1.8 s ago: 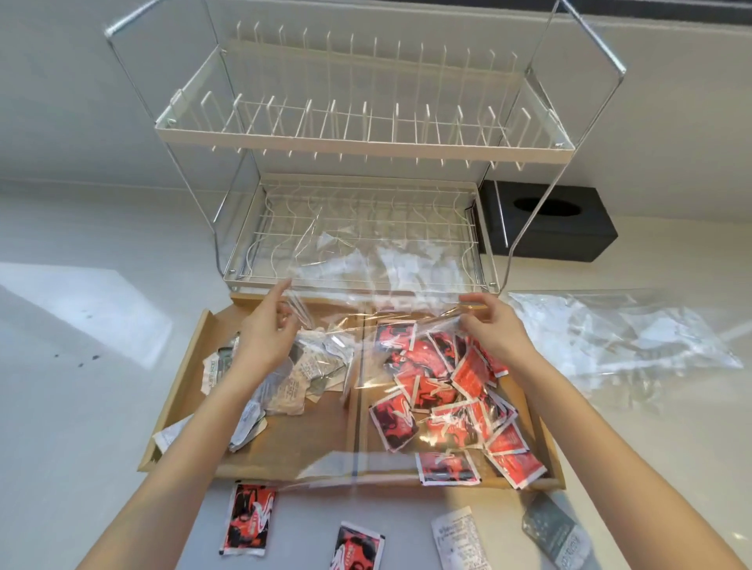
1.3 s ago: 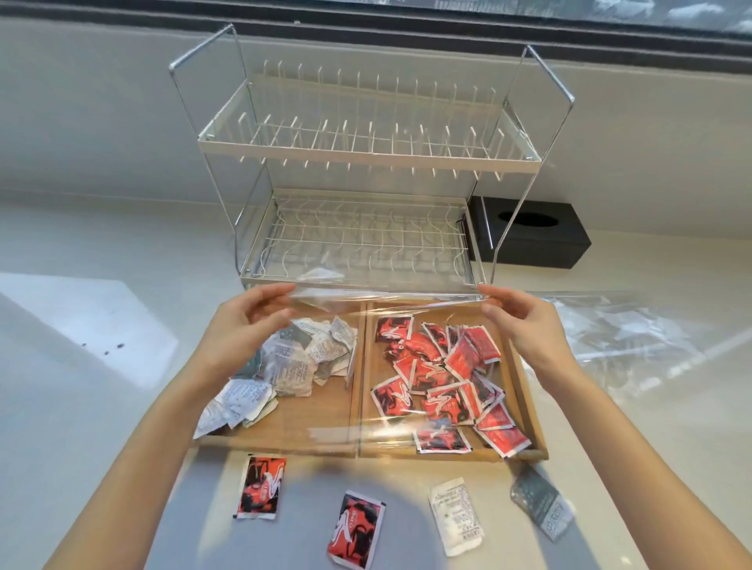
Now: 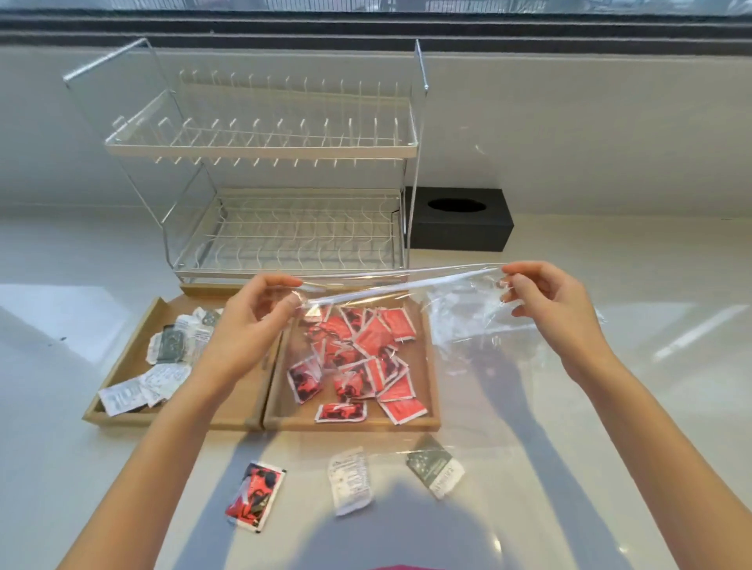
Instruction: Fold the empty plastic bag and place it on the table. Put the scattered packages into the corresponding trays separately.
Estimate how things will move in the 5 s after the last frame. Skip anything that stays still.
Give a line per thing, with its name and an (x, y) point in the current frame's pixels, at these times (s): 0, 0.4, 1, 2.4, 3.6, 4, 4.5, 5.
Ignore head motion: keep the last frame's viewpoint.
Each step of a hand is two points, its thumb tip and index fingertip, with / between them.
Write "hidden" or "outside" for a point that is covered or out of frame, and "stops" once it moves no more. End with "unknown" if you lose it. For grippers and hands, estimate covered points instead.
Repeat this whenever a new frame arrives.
clear plastic bag: (402, 353) (498, 353) (517, 312) (503, 318) stops
white printed sachet: (349, 481) (349, 481) (349, 481) (349, 481) (352, 482) (281, 438) (202, 390) (197, 388)
grey-green and white sachet: (435, 467) (435, 467) (435, 467) (435, 467) (415, 469) (344, 440) (238, 388) (242, 387)
left hand: (303, 296)/(309, 284) (413, 326)/(405, 302) (467, 274)/(445, 239) (441, 329)/(418, 303) (356, 468)/(347, 472) (276, 418)/(274, 422) (193, 382)/(192, 359) (162, 410)/(171, 396)
right hand: (521, 277)/(505, 269) (586, 282)/(571, 266) (584, 258)/(576, 241) (496, 337)/(490, 299) (412, 468)/(418, 465) (335, 438)/(337, 419) (234, 391)/(236, 362) (235, 426)/(231, 421)

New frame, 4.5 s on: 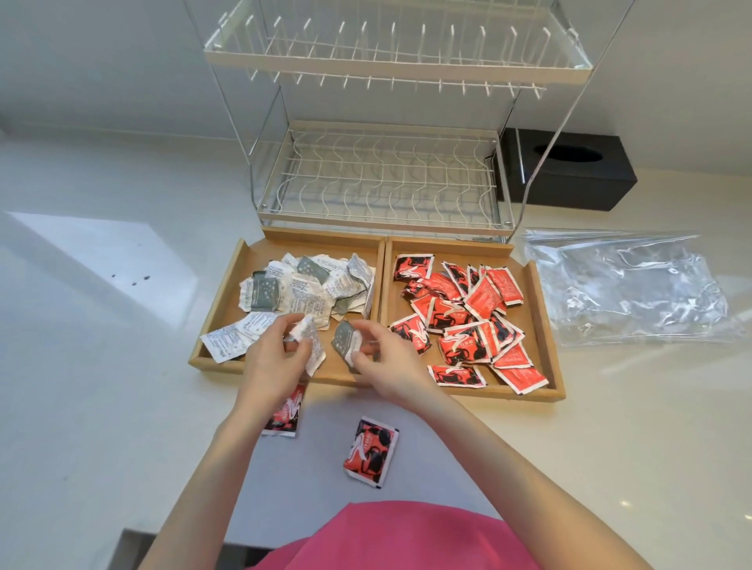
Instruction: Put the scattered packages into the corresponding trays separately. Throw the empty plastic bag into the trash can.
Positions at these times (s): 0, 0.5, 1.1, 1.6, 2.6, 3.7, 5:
clear plastic bag: (625, 288) (625, 288) (625, 288) (625, 288) (625, 288) (625, 287) (620, 317)
red and black sachet: (284, 413) (284, 413) (292, 405) (331, 392) (425, 319) (403, 337) (403, 337)
red and black sachet: (370, 451) (370, 451) (364, 458) (410, 392) (465, 351) (458, 348) (458, 348)
left hand: (308, 335)/(301, 310) (280, 361)/(285, 348) (283, 420)/(284, 387) (305, 379)/(327, 366) (432, 324)/(433, 289) (627, 262)/(611, 225) (625, 281)/(623, 281)
right hand: (355, 348)/(349, 316) (363, 385)/(353, 378) (375, 437)/(379, 415) (407, 390)/(400, 382) (494, 341)/(492, 304) (686, 274)/(671, 237) (688, 274)/(726, 223)

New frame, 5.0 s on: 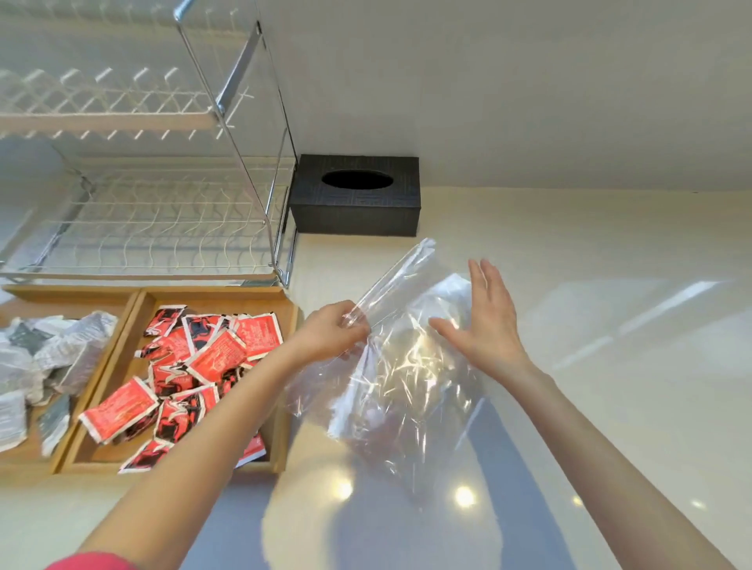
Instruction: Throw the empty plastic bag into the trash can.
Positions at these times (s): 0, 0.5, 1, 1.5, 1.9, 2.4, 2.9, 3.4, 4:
clear plastic bag: (394, 358) (395, 376) (367, 412) (306, 498) outside outside outside outside outside
left hand: (370, 326)/(369, 325) (342, 374)/(344, 368) (308, 420)/(311, 400) (217, 506)/(217, 496) outside outside outside outside outside
right hand: (431, 314)/(472, 254) (447, 386)/(465, 358) (428, 416)/(422, 404) (375, 482)/(387, 467) outside outside outside outside outside

